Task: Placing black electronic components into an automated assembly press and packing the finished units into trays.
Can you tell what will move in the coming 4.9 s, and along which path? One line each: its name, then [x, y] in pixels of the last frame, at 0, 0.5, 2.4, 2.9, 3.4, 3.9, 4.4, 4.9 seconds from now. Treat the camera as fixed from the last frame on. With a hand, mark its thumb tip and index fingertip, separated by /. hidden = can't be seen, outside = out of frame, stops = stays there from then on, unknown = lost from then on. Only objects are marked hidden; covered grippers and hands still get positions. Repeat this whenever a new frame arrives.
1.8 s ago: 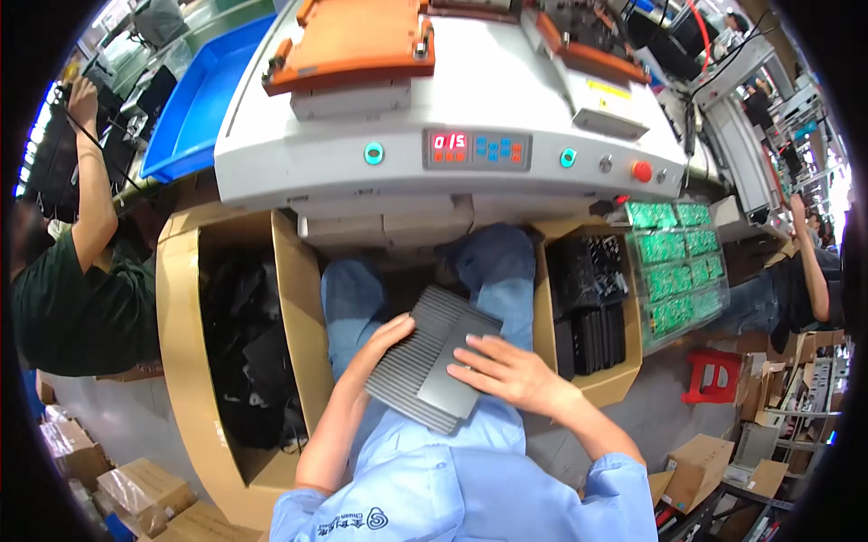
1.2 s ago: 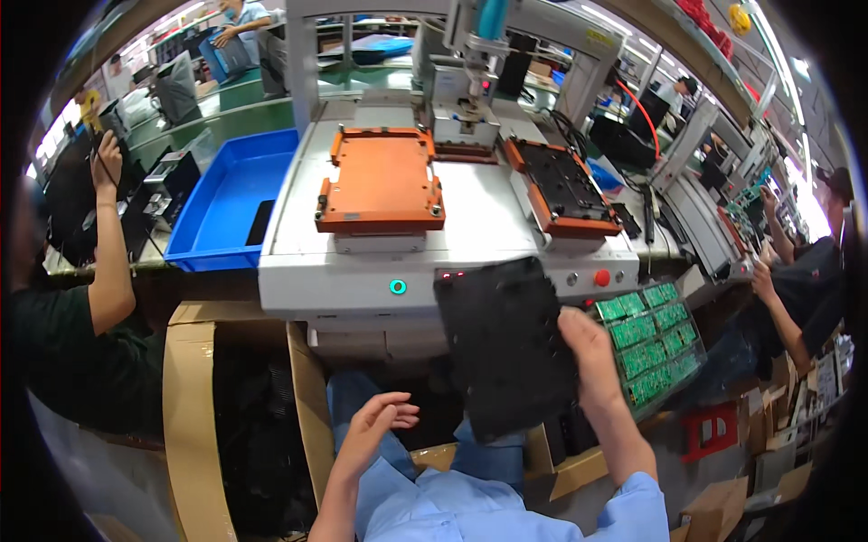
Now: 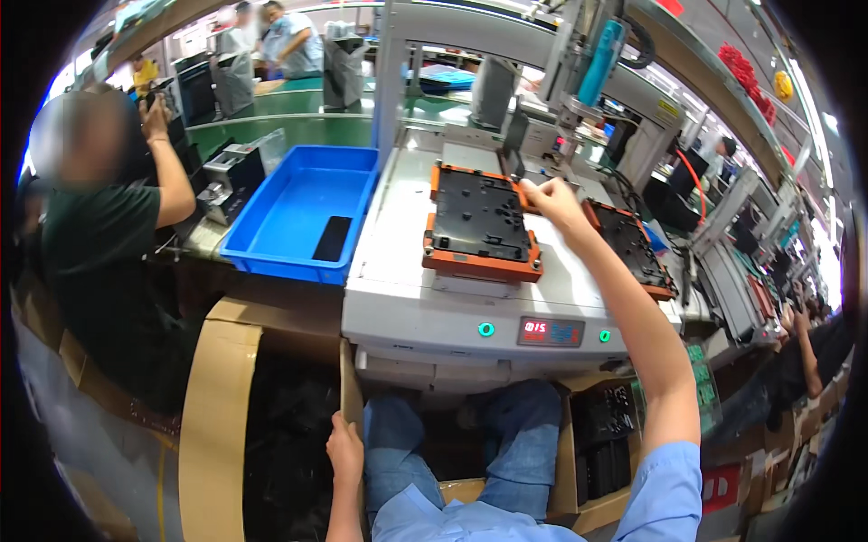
black ribbed plastic housing: [629, 244] [629, 244] [629, 244] [629, 244] [629, 244] [629, 244] [641, 252] [650, 243]
left hand: [354, 424]/[341, 413] [358, 424]/[345, 413] [356, 418]/[347, 416] [342, 428]/[333, 403] [345, 429]/[338, 407] [340, 431]/[331, 408] stops
right hand: [520, 187]/[534, 203] [518, 176]/[526, 184] [531, 247]/[530, 240] [549, 339]/[568, 308] [668, 279]/[665, 280] [633, 214]/[636, 226] [641, 244]/[649, 261] [646, 235]/[643, 238]

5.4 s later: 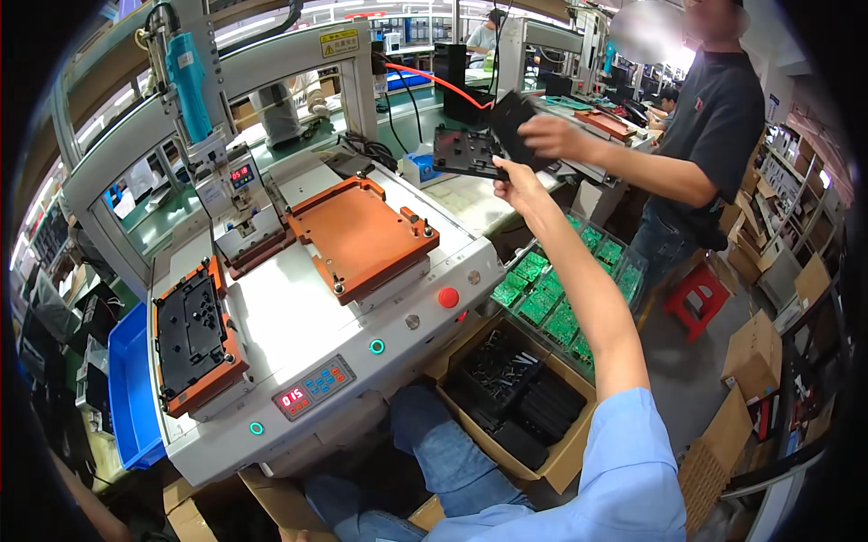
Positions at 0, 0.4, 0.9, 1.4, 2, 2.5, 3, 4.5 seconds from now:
black ribbed plastic housing: [468, 153] [456, 195] [456, 195] hidden hidden hidden hidden hidden
black ribbed plastic housing: hidden hidden hidden hidden outside outside [388, 513] [423, 487]
left hand: [305, 529]/[287, 520] [306, 536]/[286, 527] [393, 527]/[405, 505] outside/[450, 539] outside outside [365, 517]/[390, 491] [411, 504]/[399, 490]
right hand: [493, 158]/[498, 167] [490, 193]/[481, 203] [577, 313]/[570, 304] [552, 393]/[548, 391] [538, 407]/[540, 399] [556, 390]/[555, 386] [498, 345]/[498, 334] [520, 422]/[519, 420]

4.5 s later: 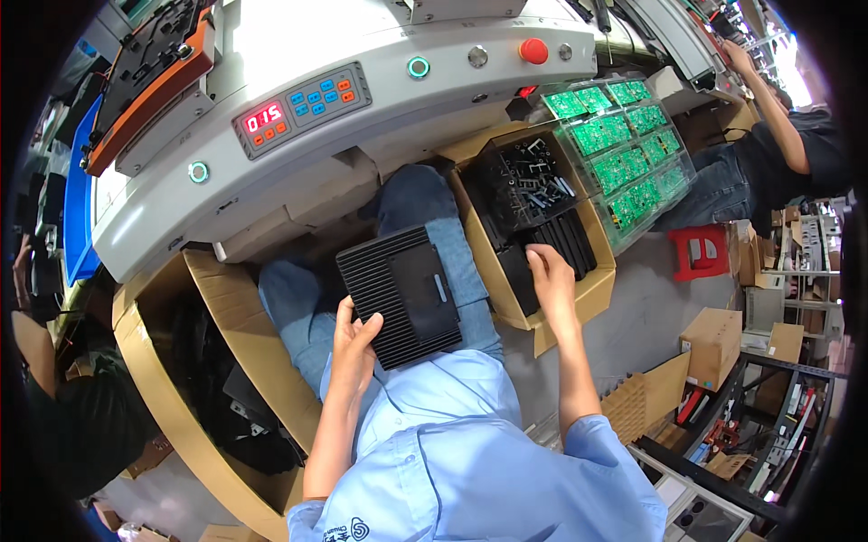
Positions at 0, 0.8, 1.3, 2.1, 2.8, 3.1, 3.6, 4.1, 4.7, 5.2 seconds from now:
black ribbed plastic housing: [399, 297] [398, 303] [391, 303] [379, 303] [386, 306] [387, 305] [387, 303] [385, 305] [395, 301] [387, 304]
small clear plastic strip: [439, 287] [437, 294] [428, 292] [413, 289] [421, 294] [422, 294] [422, 291] [419, 290] hidden hidden
flat black cover panel: hidden hidden hidden hidden hidden [520, 271] [522, 279] [530, 279] [423, 296] [401, 304]
right hand: [528, 254]/[525, 251] [510, 269]/[509, 259] [506, 291]/[533, 239] [508, 287]/[540, 237] [514, 282]/[523, 267] [516, 281]/[528, 271] [526, 276]/[533, 267] [550, 264]/[551, 256] [438, 288]/[431, 283] [400, 314]/[394, 256]

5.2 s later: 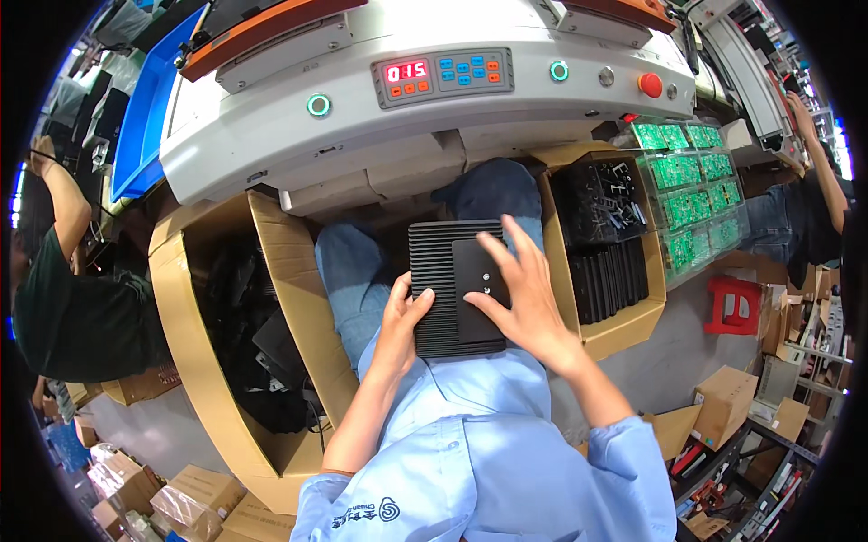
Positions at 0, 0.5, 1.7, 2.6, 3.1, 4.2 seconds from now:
black ribbed plastic housing: [457, 287] [441, 279] [653, 16] outside stops
left hand: [433, 292]/[432, 271] [421, 293]/[413, 269] [345, 263]/[339, 243] [303, 278]/[267, 255] [299, 278]/[262, 256] [296, 276]/[261, 254]
right hand: [473, 299]/[484, 240] [460, 297]/[483, 240] [737, 35]/[716, 33] outside outside [550, 102]/[573, 64]

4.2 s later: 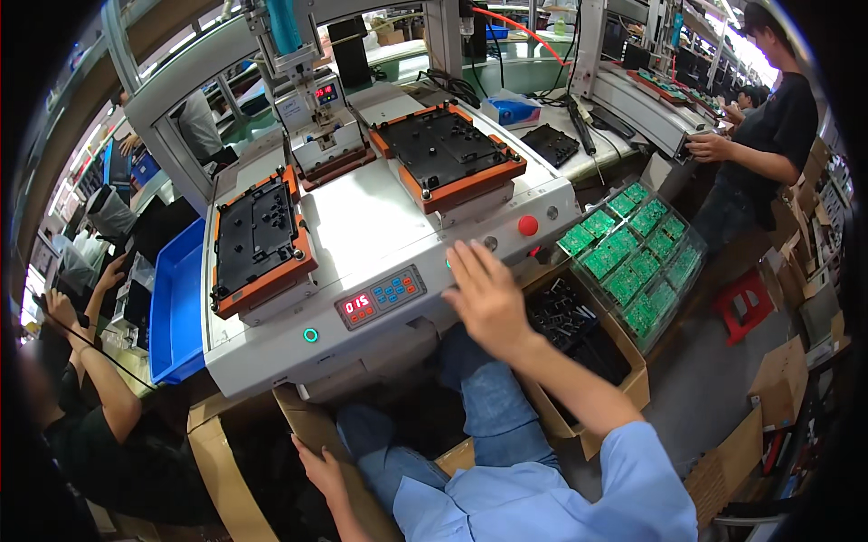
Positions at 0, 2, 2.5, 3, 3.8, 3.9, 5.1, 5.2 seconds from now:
left hand: [322, 452]/[288, 437] [324, 442]/[303, 437] [322, 443]/[302, 439] [320, 445]/[302, 437] [305, 443]/[310, 437] [308, 446]/[310, 439] [354, 474]/[331, 471] [359, 474]/[336, 469]

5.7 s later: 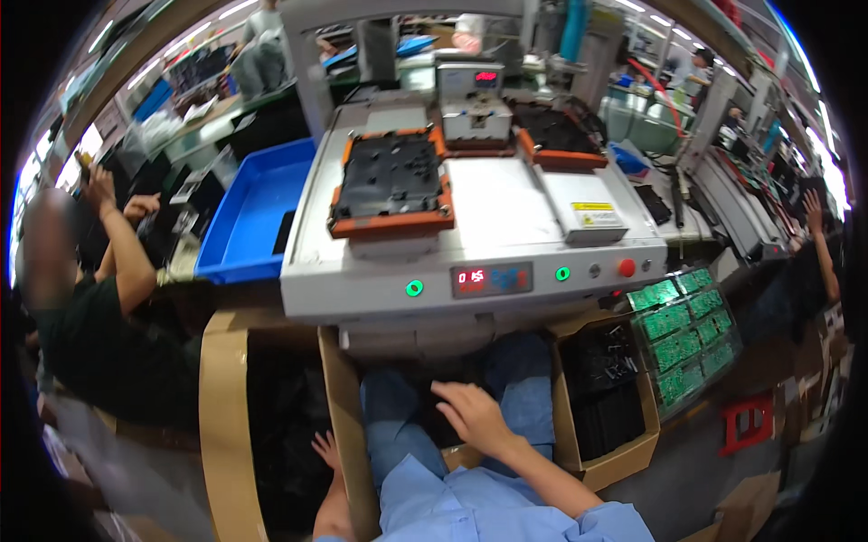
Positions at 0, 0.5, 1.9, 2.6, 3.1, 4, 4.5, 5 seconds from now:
black ribbed plastic housing: hidden hidden hidden [286, 430] [504, 452] [472, 414] [492, 408] [494, 414]
small clear plastic strip: hidden hidden hidden hidden hidden [605, 370] [537, 394] [532, 399]
left hand: [349, 439]/[333, 427] [332, 439]/[320, 434] [302, 452]/[285, 441] [234, 438]/[232, 427] [452, 479]/[469, 444] [467, 462]/[462, 426] [492, 453]/[484, 421] [492, 458]/[486, 427]
right hand: [440, 409]/[437, 390] [403, 336]/[417, 293] [579, 434]/[589, 421] [597, 427]/[604, 423] [618, 358]/[621, 353] [609, 373]/[609, 367] [543, 401]/[542, 382] [534, 407]/[535, 396]

